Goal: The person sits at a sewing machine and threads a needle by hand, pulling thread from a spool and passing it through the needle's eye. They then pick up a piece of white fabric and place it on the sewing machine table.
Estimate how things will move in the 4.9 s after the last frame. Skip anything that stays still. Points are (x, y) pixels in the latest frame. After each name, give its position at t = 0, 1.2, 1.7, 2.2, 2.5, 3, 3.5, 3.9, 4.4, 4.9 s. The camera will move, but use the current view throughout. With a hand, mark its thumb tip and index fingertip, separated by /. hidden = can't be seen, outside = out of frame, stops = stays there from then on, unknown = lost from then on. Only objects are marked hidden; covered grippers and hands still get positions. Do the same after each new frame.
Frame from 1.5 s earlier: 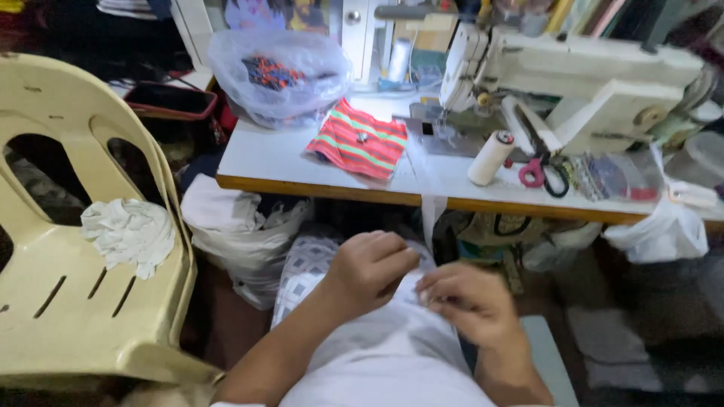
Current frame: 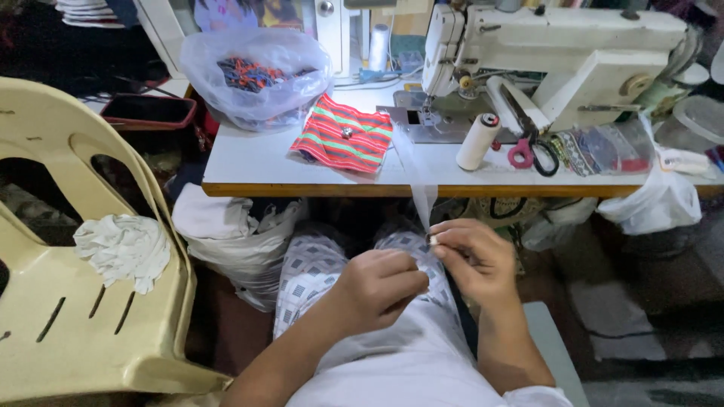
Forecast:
small metal bobbin with white thread: (432, 240) (437, 240) (417, 242) (401, 277) (421, 229) (403, 270) (414, 275) (406, 280) (421, 232) (410, 228)
left hand: (420, 279)/(421, 288) (415, 273)/(417, 281) (408, 262)/(416, 261) (401, 252)/(403, 247) (416, 265)/(414, 272) (401, 251)/(412, 253) (388, 232)/(396, 236) (391, 229)/(399, 235) (404, 245)/(406, 218) (408, 230)/(413, 218)
right hand: (434, 246)/(439, 242) (437, 247)/(442, 240) (418, 245)/(419, 244) (405, 285)/(407, 279) (422, 235)/(425, 234) (408, 275)/(408, 274) (417, 283)/(418, 276) (410, 286)/(412, 279) (427, 232)/(430, 222) (412, 240)/(414, 211)

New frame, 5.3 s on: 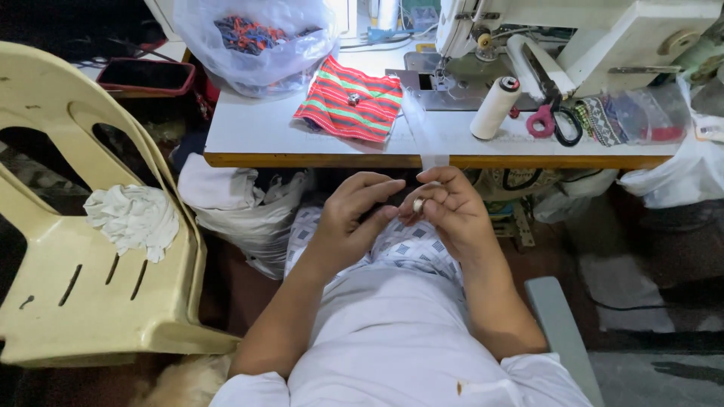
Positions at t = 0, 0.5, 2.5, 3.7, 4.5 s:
small metal bobbin with white thread: (417, 206) (407, 211) hidden (307, 175) (204, 163)
left hand: (396, 205)/(401, 181) (409, 217)/(411, 199) unknown
right hand: (422, 205)/(418, 178) (414, 205)/(408, 178) (537, 192)/(536, 164) (582, 199)/(586, 172) (467, 164)/(454, 143)

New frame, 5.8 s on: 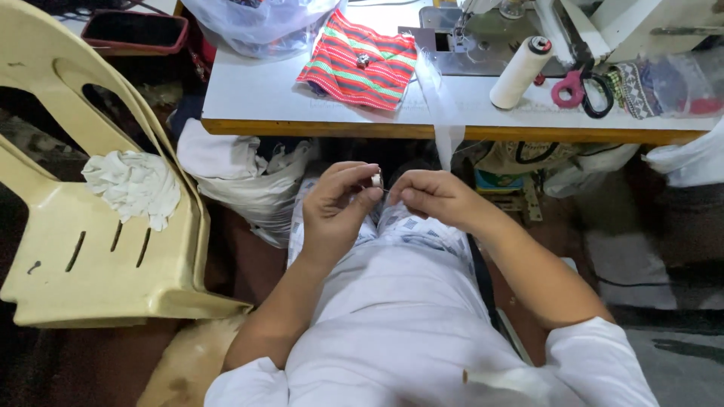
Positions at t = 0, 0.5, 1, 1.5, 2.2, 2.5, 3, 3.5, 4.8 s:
small metal bobbin with white thread: (377, 180) (389, 190) (395, 196) (403, 206) (381, 185) (399, 209) (398, 206) (401, 209) (390, 195)
left hand: (380, 188)/(374, 169) (393, 202)/(390, 184) (397, 205)/(396, 189) (404, 212)/(401, 194) (385, 196)/(381, 180) (400, 216)/(398, 199) (400, 216)/(399, 200) (402, 218)/(401, 203) (392, 203)/(390, 188)
right hand: (401, 190)/(388, 201) (416, 227)/(410, 226) (430, 215)/(409, 213) (423, 180)/(409, 181) (403, 215)/(392, 218) (418, 187)/(407, 191) (423, 233)/(408, 227) (420, 232)/(406, 226) (407, 243)/(397, 240)

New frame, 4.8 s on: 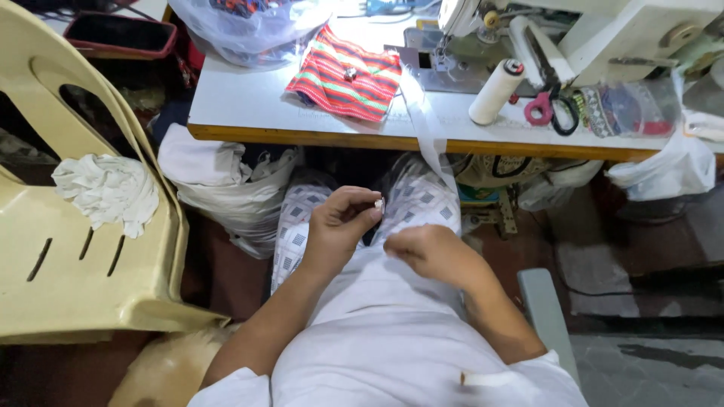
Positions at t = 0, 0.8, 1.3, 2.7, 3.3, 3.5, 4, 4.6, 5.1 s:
small metal bobbin with white thread: (379, 203) (394, 209) (390, 207) (391, 223) (380, 204) (387, 218) (378, 205) (381, 214) (386, 226)
left hand: (381, 212)/(379, 197) (393, 215)/(395, 202) (391, 218)/(392, 203) (390, 227)/(391, 214) (381, 213)/(381, 198) (385, 222)/(386, 208) (379, 212)/(379, 199) (381, 222)/(381, 207) (385, 229)/(385, 214)
right hand: (394, 251)/(384, 248) (426, 210)/(412, 207) (414, 243)/(401, 238) (405, 209)/(397, 206) (396, 234)/(388, 233) (403, 197)/(396, 195) (397, 230)/(386, 230) (401, 209)/(392, 205) (406, 205)/(399, 202)

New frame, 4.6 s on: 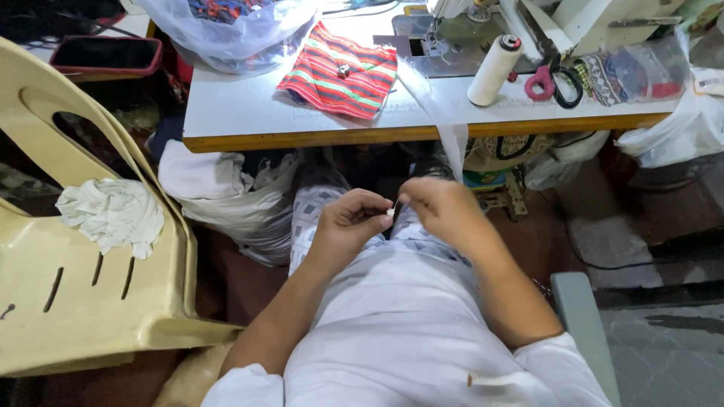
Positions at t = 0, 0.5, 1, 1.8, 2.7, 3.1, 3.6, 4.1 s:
right hand: (410, 205)/(400, 203) (414, 201)/(408, 198) (412, 230)/(406, 228) (419, 211)/(410, 214) (420, 218)/(414, 219) (423, 207)/(413, 206) (417, 208)/(410, 209) (415, 222)/(407, 224)

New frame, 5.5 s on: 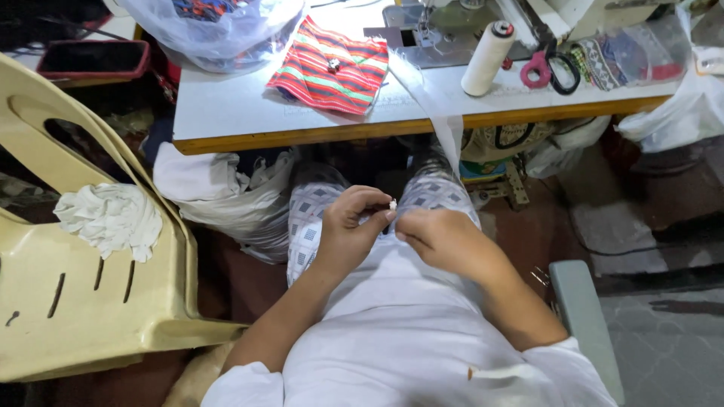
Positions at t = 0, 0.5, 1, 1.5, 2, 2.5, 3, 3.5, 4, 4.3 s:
small metal bobbin with white thread: (393, 205) (401, 192) (410, 176) (427, 149) (410, 82) (413, 88) (401, 61) (391, 69) (396, 49) (402, 45)
left hand: (393, 211)/(391, 200) (400, 200)/(396, 189) (408, 181)/(405, 171) (428, 154)/(426, 140) (417, 88)/(409, 79) (413, 97)/(411, 80) (404, 70)/(400, 52) (394, 76)/(389, 62) (398, 57)/(396, 44) (403, 50)/(399, 42)
right hand: (407, 234)/(405, 233) (410, 201)/(408, 205) (420, 179)/(416, 180) (434, 126)/(432, 123) (438, 116)/(441, 121) (436, 71)/(427, 60) (410, 71)/(405, 81) (406, 88)/(394, 87) (410, 67)/(403, 70) (417, 75)/(416, 84)

